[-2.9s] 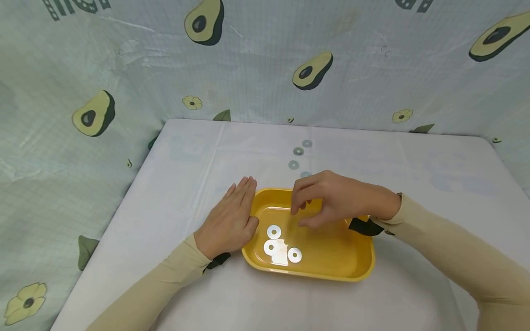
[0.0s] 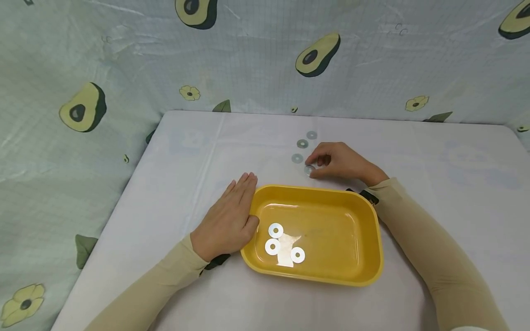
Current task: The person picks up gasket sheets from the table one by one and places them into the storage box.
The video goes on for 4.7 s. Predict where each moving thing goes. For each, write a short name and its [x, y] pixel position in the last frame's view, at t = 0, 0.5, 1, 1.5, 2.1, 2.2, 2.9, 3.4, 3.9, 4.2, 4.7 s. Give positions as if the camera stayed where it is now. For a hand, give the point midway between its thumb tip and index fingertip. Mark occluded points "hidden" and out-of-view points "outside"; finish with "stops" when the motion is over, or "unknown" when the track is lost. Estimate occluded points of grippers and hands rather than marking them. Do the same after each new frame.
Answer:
silver metal washer: [309, 170] [310, 170] [310, 171] [312, 172] [313, 173] [313, 173] [313, 164] [319, 163] [313, 177] [308, 191] [298, 216]
right hand: [305, 171] [306, 172] [305, 173] [305, 177] [306, 178] [306, 178] [308, 169] [314, 169] [307, 183] [302, 198] [292, 223]

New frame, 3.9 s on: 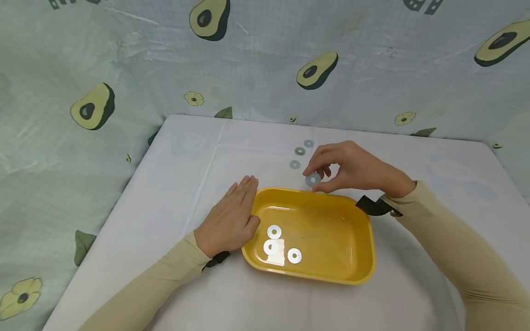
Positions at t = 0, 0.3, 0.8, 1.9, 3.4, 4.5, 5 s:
silver metal washer: [313, 179] [308, 193] [298, 217] [292, 236] stops
right hand: [308, 185] [302, 199] [293, 222] [286, 243] [301, 164] [291, 162] [289, 167]

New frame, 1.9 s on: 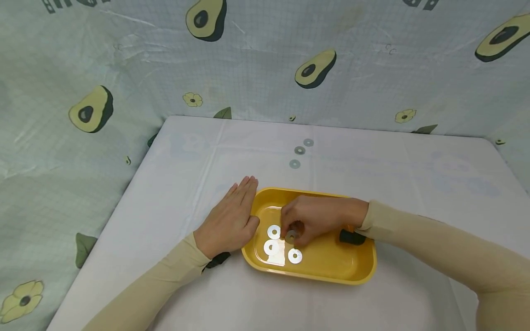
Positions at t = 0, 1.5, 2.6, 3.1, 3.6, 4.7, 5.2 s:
right hand: [285, 243] [299, 163] [290, 162] [289, 166] [292, 167] stops

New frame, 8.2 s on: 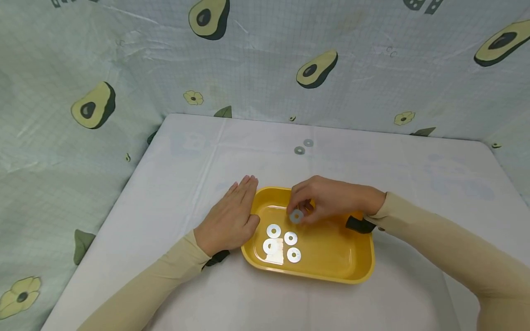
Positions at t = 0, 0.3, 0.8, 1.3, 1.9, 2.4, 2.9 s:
silver metal washer: [296, 216] [294, 224] [292, 224] stops
right hand: [290, 221] [288, 229] [287, 230] [285, 227] [287, 227] [290, 222] [300, 198]

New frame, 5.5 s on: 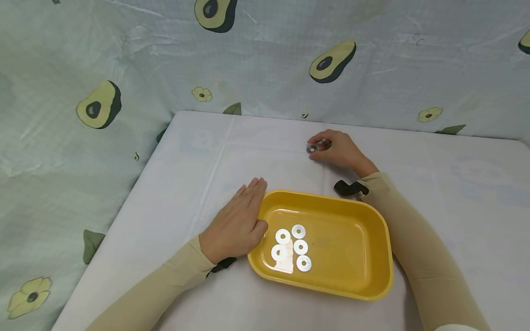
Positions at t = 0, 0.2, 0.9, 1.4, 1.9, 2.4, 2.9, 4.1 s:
darker silver metal washer: [311, 149] [311, 149] [313, 150] [313, 152] [314, 153] [315, 154] [315, 153] [332, 182]
right hand: [307, 151] [306, 151] [306, 151] [307, 153] [307, 156] [307, 157] [308, 157] [327, 189]

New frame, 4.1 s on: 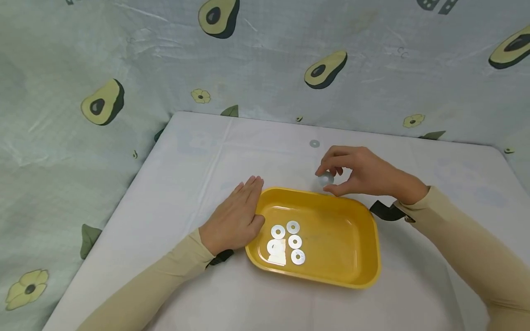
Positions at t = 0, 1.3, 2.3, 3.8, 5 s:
darker silver metal washer: [325, 179] [325, 243] [318, 252] [319, 258] [319, 258]
right hand: [321, 186] [318, 250] [312, 258] [326, 208] [327, 130]

